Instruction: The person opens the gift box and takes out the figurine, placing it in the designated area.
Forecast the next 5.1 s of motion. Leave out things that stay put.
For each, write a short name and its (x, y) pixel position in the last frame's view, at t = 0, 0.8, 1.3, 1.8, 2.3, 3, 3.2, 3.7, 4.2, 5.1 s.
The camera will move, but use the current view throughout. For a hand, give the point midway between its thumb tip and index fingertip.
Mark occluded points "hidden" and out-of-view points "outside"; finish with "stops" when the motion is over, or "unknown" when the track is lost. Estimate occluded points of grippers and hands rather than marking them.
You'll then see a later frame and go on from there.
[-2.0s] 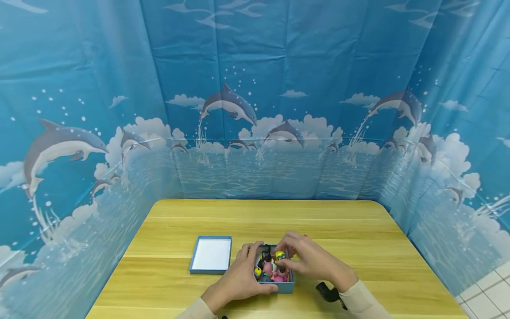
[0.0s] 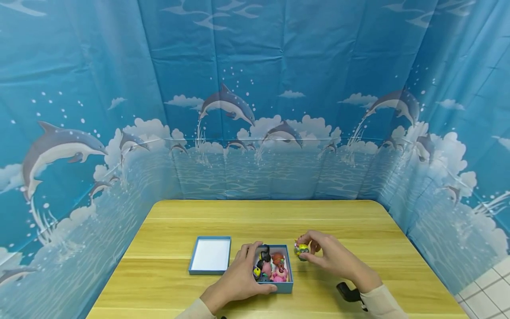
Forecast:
yellow minion figurine: (303, 251) (314, 250) (318, 249) stops
right hand: (307, 250) (318, 249) (321, 248) stops

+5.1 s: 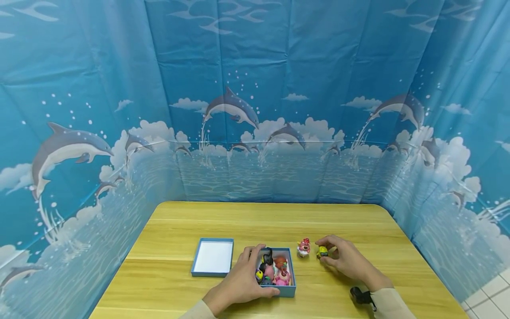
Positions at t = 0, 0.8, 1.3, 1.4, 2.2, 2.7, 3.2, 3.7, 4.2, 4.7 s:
right hand: (324, 253) (326, 248) (325, 246) (324, 246) (316, 248) (310, 251) (306, 253) (300, 256) (291, 262) (285, 266)

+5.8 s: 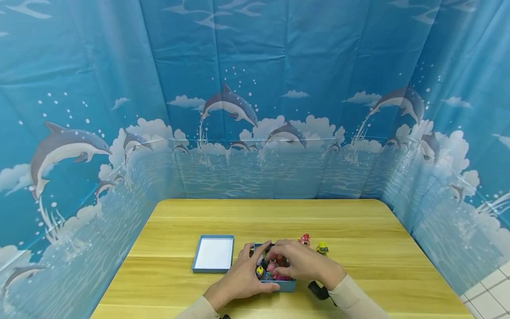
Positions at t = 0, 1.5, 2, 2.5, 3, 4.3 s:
small pink and teal figurine: (270, 269) (271, 268) (271, 266) (271, 263) (272, 262) (280, 259)

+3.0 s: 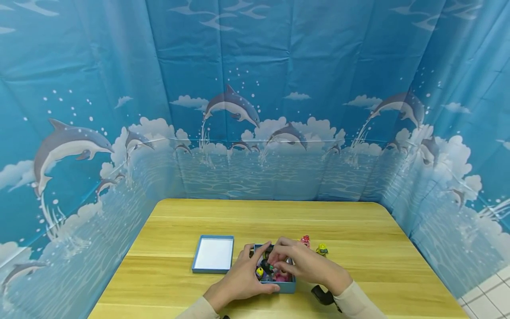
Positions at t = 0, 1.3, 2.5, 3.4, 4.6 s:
small pink and teal figurine: (273, 262) (280, 260) (296, 253) (317, 244) (330, 242)
right hand: (280, 265) (285, 263) (300, 255) (322, 246) (335, 243)

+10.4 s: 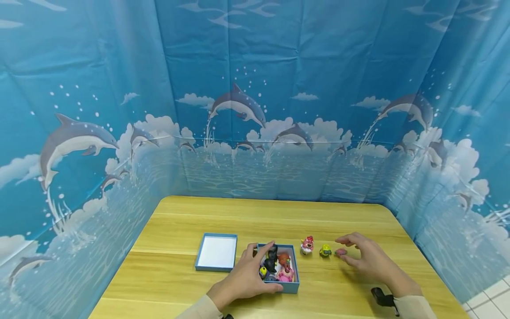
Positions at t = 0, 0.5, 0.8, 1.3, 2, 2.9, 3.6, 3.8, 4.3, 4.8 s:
right hand: (344, 251) (340, 249) (337, 249) (331, 250) (316, 254) (289, 263) (272, 268) (271, 270) stops

